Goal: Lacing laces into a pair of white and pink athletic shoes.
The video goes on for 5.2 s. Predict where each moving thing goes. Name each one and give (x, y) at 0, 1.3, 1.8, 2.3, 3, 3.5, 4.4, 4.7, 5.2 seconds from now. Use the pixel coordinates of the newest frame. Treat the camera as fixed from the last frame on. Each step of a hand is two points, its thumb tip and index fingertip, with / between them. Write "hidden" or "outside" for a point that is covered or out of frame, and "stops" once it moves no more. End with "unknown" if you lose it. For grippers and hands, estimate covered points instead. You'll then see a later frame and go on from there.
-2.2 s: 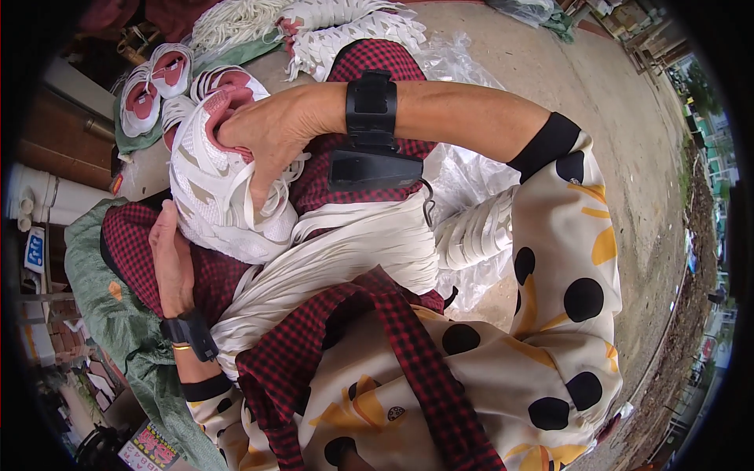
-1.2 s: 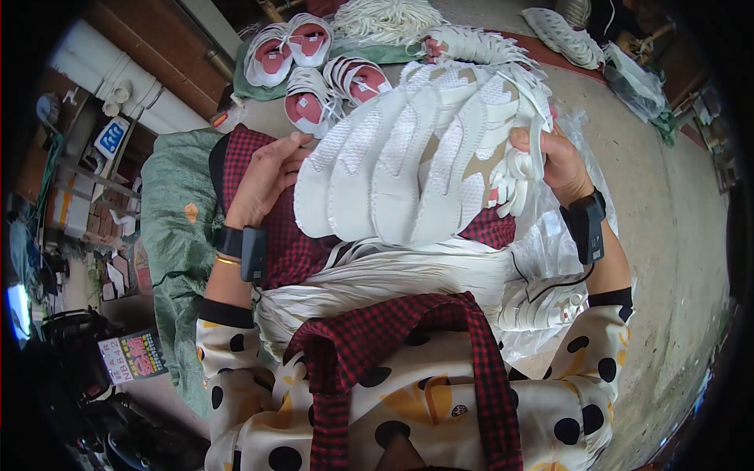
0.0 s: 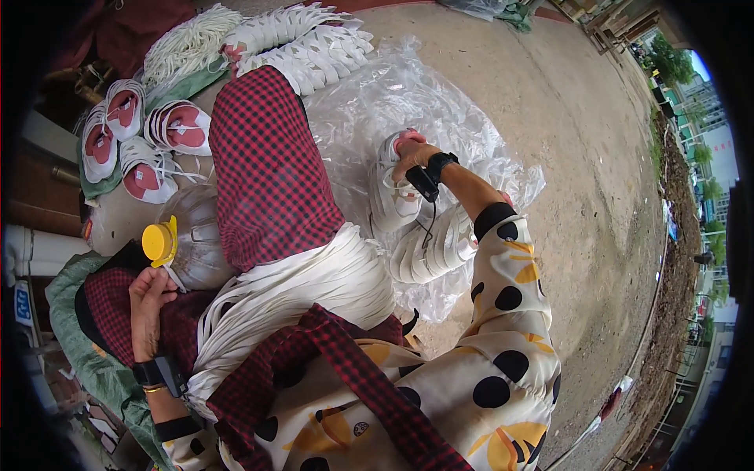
stack of laced white and pink shoe uppers: (395, 183) (411, 182) stops
stack of unlaced white and pink shoe uppers: (146, 171) (146, 171) (146, 171) (146, 171) (146, 171) (139, 176) (159, 178) (168, 181) (172, 193)
stack of unlaced white and pink shoe uppers: (180, 127) (180, 127) (180, 127) (180, 127) (180, 127) (180, 127) (179, 128) (184, 132) (248, 161)
white tying string: hidden hidden hidden hidden (144, 199) (178, 185) (188, 182) (190, 181) (195, 204)
clear plastic jug with yellow cap: (192, 239) (192, 239) (192, 239) (199, 247) (202, 246) (207, 238) stops
left hand: (161, 269)/(168, 275) (159, 267)/(166, 273) (149, 244)/(156, 241) (182, 242)/(164, 222) (163, 250)/(155, 232) (138, 224)/(138, 224) (154, 147)/(157, 160) (163, 156)/(165, 162) (172, 172)/(170, 174)
right hand: (397, 179)/(404, 169) (421, 278)/(433, 265) (426, 230)/(415, 220) (188, 202)/(209, 210) (160, 217)/(184, 205) (175, 151)/(199, 150) (163, 154)/(181, 148) (176, 142)/(192, 144) (249, 161)/(272, 168)

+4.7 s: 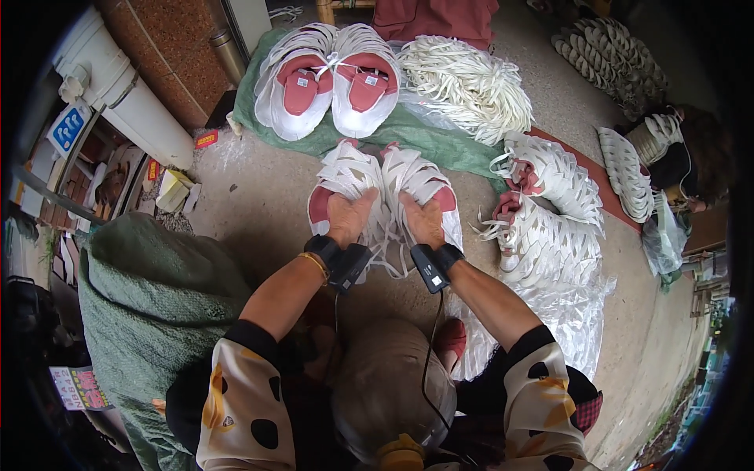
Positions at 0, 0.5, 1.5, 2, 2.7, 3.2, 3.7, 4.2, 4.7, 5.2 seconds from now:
stack of unlaced white and pink shoe uppers: (345, 191) (347, 219) hidden hidden (227, 180) (294, 234) (383, 241) (228, 74) (152, 128) (195, 129)
stack of unlaced white and pink shoe uppers: (422, 194) (442, 277) hidden hidden (462, 387) (405, 282) (452, 305) (453, 320) (488, 383) (488, 383)
white tying string: (386, 253) (374, 286) (90, 382) (394, 353) (508, 303) (358, 261) (425, 288) (431, 241) (434, 455) outside
left hand: (380, 191)/(370, 190) (393, 251)/(381, 237) unknown
right hand: (407, 195)/(414, 208) (446, 285)/(451, 300) outside/(276, 432) unknown

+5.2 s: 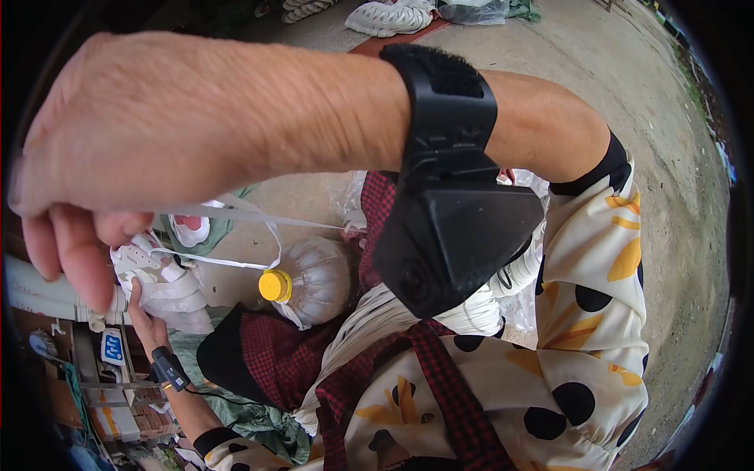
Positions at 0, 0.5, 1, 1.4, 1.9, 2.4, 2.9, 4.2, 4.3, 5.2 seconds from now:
stack of unlaced white and pink shoe uppers: (163, 283) (167, 265) (165, 240) (164, 300) (173, 279) (178, 284) (170, 284) (170, 285) (167, 281) (261, 269)
white tying string: (253, 218) (168, 67) (271, 241) (495, 83) (406, 170) (400, 118) (448, 144) hidden hidden hidden
left hand: (134, 292)/(138, 283) (148, 256)/(155, 245) (182, 255)/(172, 244) (175, 298)/(170, 295) (182, 288)/(178, 282) (180, 308)/(179, 301) (169, 309)/(170, 302) (163, 316)/(166, 309) (159, 316)/(163, 300) (234, 296)/(243, 275)
right hand: (62, 277)/(97, 280) outside (234, 215)/(247, 239) outside (418, 86)/(427, 99) (366, 48)/(377, 74) (442, 127)/(448, 130) (525, 210)/(534, 202) (528, 195)/(537, 185) (292, 252)/(292, 246)

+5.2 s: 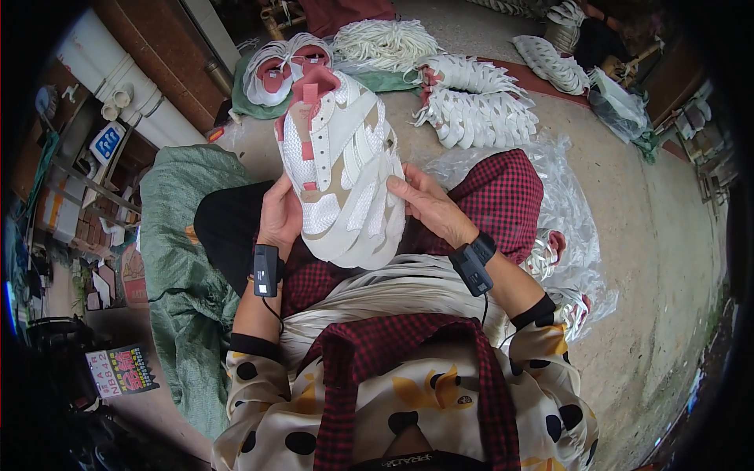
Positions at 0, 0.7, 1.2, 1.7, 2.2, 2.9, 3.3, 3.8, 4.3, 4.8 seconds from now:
stack of unlaced white and pink shoe uppers: (342, 171) (353, 196) (355, 198) (348, 203) (343, 211) (334, 211) (336, 215) (335, 212) (337, 207) (341, 203)
left hand: (292, 174)/(314, 162) (336, 178)/(305, 165) (351, 165)/(315, 150) (320, 165)/(324, 149) (320, 169)/(321, 153) (310, 173)/(314, 157) (323, 160)/(326, 141) (297, 219)/(283, 204) (220, 158)/(211, 161) (203, 175)/(193, 192)
right hand: (391, 181)/(383, 175) (388, 213)/(392, 199) (402, 167)/(397, 160) (386, 144)/(382, 118) (341, 166)/(327, 128) (346, 196)/(330, 153) (352, 206)/(337, 150) (357, 202)/(343, 160) (356, 204)/(341, 167) (347, 211)/(334, 175)

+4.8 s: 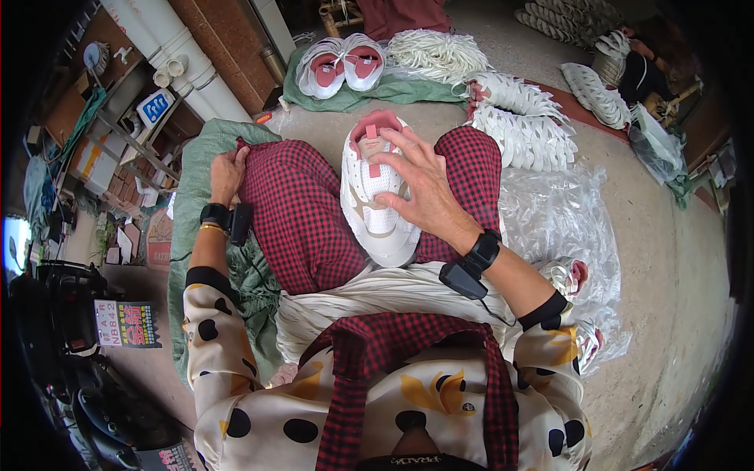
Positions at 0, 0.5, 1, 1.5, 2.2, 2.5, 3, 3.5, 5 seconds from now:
flat white shoelace: hidden hidden hidden (392, 249) (464, 179) (460, 196) (425, 206) (405, 203) (394, 202)
left hand: (249, 147)/(236, 162) (358, 172)/(351, 133) (351, 255)/(352, 248) (369, 246)/(366, 257) (342, 203)/(347, 212) (407, 234)/(401, 229) (381, 224)/(388, 179) (377, 223)/(382, 180) (371, 219)/(376, 196)
right hand: (382, 203)/(376, 165) (394, 193)/(387, 151) (423, 266)/(426, 263) (399, 262)/(399, 255) (576, 146)/(578, 139) (423, 209)/(407, 203) (409, 205)/(413, 205) (401, 205)/(410, 198) (393, 206)/(401, 200)

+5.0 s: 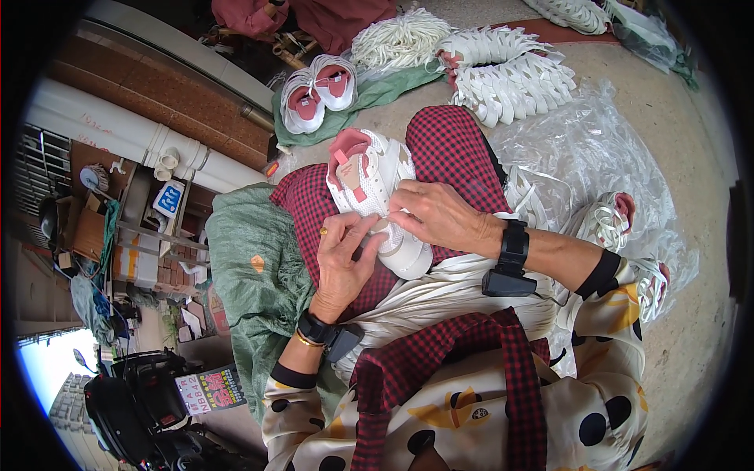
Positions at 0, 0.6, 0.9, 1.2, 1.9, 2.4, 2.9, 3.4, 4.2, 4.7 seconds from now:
flat white shoelace: (395, 214) (389, 218) (389, 216) (397, 204) (385, 211) (388, 206) (362, 223) (299, 276) (338, 228) (383, 211)
left hand: (381, 239)/(375, 216) (384, 236)/(379, 216) (388, 236)/(380, 215) (389, 232)/(377, 212) (381, 221)/(371, 210) (387, 219)/(378, 209) (318, 247)/(316, 247) (141, 356)/(135, 354) (301, 235)/(293, 245) (373, 228)/(364, 216)
right hand: (395, 218)/(401, 210) (396, 219)/(402, 210) (397, 215)/(404, 208) (391, 211)/(394, 205) (397, 206)/(392, 199) (400, 205)/(395, 197) (402, 213)/(392, 197) (403, 214)/(403, 196) (397, 199)/(401, 192) (426, 211)/(416, 194)

